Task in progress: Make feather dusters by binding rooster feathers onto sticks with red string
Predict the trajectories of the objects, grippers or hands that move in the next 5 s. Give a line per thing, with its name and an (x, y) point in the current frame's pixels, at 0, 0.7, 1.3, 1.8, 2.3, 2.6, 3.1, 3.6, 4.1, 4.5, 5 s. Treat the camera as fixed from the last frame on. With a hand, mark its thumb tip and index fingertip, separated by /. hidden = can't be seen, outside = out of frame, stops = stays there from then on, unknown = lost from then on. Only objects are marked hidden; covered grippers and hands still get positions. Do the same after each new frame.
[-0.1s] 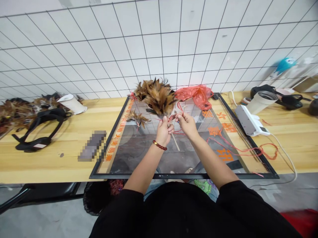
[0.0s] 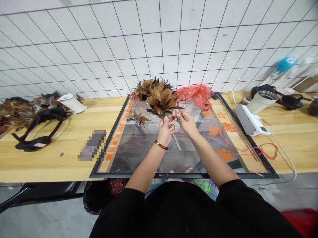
feather duster on a stick: (163, 104) (157, 105) (161, 116) (169, 108) (163, 114) (161, 116) (155, 122) (170, 111) (168, 113) (153, 114) (168, 111)
red binding string: (173, 117) (171, 122) (177, 129) (177, 127) (175, 128) (175, 127) (176, 128) (174, 132) (170, 130) (169, 130) (172, 133)
left hand: (166, 114)/(168, 121) (160, 115)/(164, 122) (167, 125)/(169, 132) (171, 122)/(171, 127) (166, 122)/(169, 129) (165, 125)/(168, 130) (161, 128)/(164, 132) (173, 122)/(172, 127) (167, 126)/(168, 129) (156, 122)/(161, 128) (170, 121)/(170, 128)

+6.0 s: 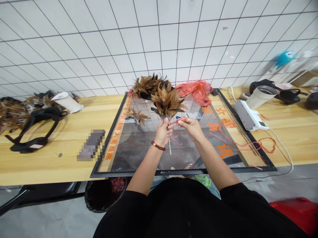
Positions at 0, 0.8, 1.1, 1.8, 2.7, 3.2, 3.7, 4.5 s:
feather duster on a stick: (167, 106) (169, 108) (171, 109) (173, 112) (169, 110) (168, 109) (169, 110) (166, 109)
red binding string: (174, 123) (177, 119) (173, 121) (177, 129) (174, 127) (173, 128) (175, 129) (172, 127)
left hand: (168, 115)/(169, 124) (170, 117)/(170, 125) (171, 117)/(171, 126) (172, 121)/(172, 129) (169, 119)/(171, 127) (170, 119)/(170, 127) (171, 120)/(170, 128) (168, 119)/(169, 127)
right hand: (177, 121)/(177, 121) (187, 118)/(185, 115) (177, 131)/(170, 127) (183, 128)/(181, 128) (174, 128)/(175, 128) (173, 130)/(174, 130) unknown

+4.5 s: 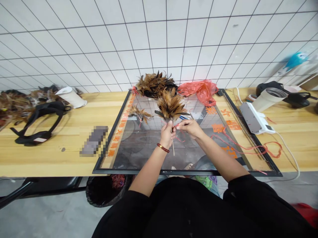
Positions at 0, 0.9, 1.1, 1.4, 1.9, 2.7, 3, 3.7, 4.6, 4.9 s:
feather duster on a stick: (170, 108) (163, 107) (163, 107) (172, 110) (172, 111) (168, 113) (158, 111) (157, 107) (155, 108) (164, 122)
red binding string: (176, 126) (173, 125) (173, 125) (178, 129) (178, 128) (177, 129) (174, 129) (173, 125) (165, 139) (171, 136)
left hand: (172, 118)/(173, 127) (166, 119)/(169, 127) (167, 119)/(168, 127) (173, 120)/(174, 128) (175, 122)/(175, 130) (168, 120)/(170, 127) (159, 117)/(163, 125) (160, 116)/(164, 123) (156, 120)/(158, 129) (155, 134)/(155, 138)
right hand: (175, 128)/(178, 127) (174, 123)/(176, 125) (175, 124)/(176, 127) (179, 125)/(180, 128) (177, 125)/(180, 127) (179, 130)/(184, 130) (180, 133)/(184, 132) (183, 127)/(181, 122) (159, 139)/(162, 136) (176, 126)/(181, 129)

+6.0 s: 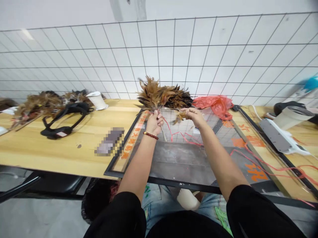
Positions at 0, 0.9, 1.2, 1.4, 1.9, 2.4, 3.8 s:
feather duster on a stick: (153, 98) (194, 98) (190, 95) (190, 92) (199, 110) (210, 129) (188, 93)
red binding string: (171, 134) (194, 138) (192, 137) (193, 135) (193, 123) (202, 117) (188, 111)
small tuft of brown feathers: (179, 118) (198, 109) hidden hidden hidden hidden hidden
left hand: (158, 108)/(159, 114) (192, 108)/(190, 114) (188, 107)/(185, 112) (185, 103)/(184, 109) unknown
right hand: (184, 114)/(187, 115) (196, 106)/(197, 104) (197, 104)/(199, 104) (186, 119)/(187, 116) (196, 114)/(197, 117) (209, 108)/(204, 110) (192, 112)/(191, 116)

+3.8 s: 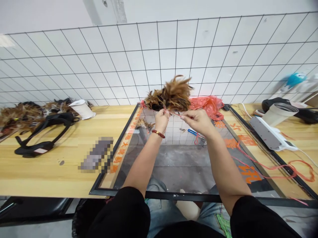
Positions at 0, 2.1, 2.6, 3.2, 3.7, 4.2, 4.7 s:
feather duster on a stick: (176, 97) (172, 94) (182, 91) (161, 85) (161, 87) (175, 113) (191, 102)
red binding string: (177, 116) (170, 132) (173, 135) (180, 132) (170, 132) (181, 139) (182, 142)
left hand: (168, 109)/(166, 113) (171, 110)/(168, 112) (179, 110)/(174, 112) (165, 104)/(161, 110) (162, 103)/(158, 108) (166, 121)/(167, 120) (173, 115)/(172, 116)
right hand: (181, 117)/(181, 121) (168, 110)/(170, 113) (174, 108)/(177, 112) (172, 108)/(172, 102) (165, 113)/(166, 114) (174, 113)/(172, 115) (182, 111)/(181, 113)

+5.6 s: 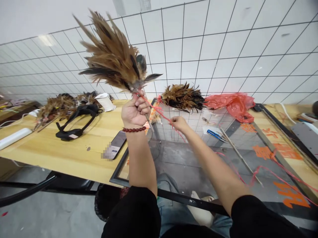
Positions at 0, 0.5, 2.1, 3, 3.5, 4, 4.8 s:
feather duster on a stick: (119, 63) (136, 78) (185, 88) (189, 76) (177, 83) (174, 83) (216, 111)
red binding string: (160, 114) (171, 116) (196, 131) (201, 130) (195, 120) (184, 124) (217, 167)
left hand: (137, 92)/(141, 91) (147, 97)/(150, 97) (176, 106)/(176, 108) (189, 100)/(185, 107) (179, 99)/(178, 103) (175, 100)/(174, 105) (215, 130)/(210, 138)
right hand: (169, 120)/(170, 123) (177, 108)/(177, 110) (186, 111)/(186, 116) (203, 105)/(204, 108) (192, 104)/(189, 107) (184, 122)/(182, 125) (228, 132)/(218, 132)

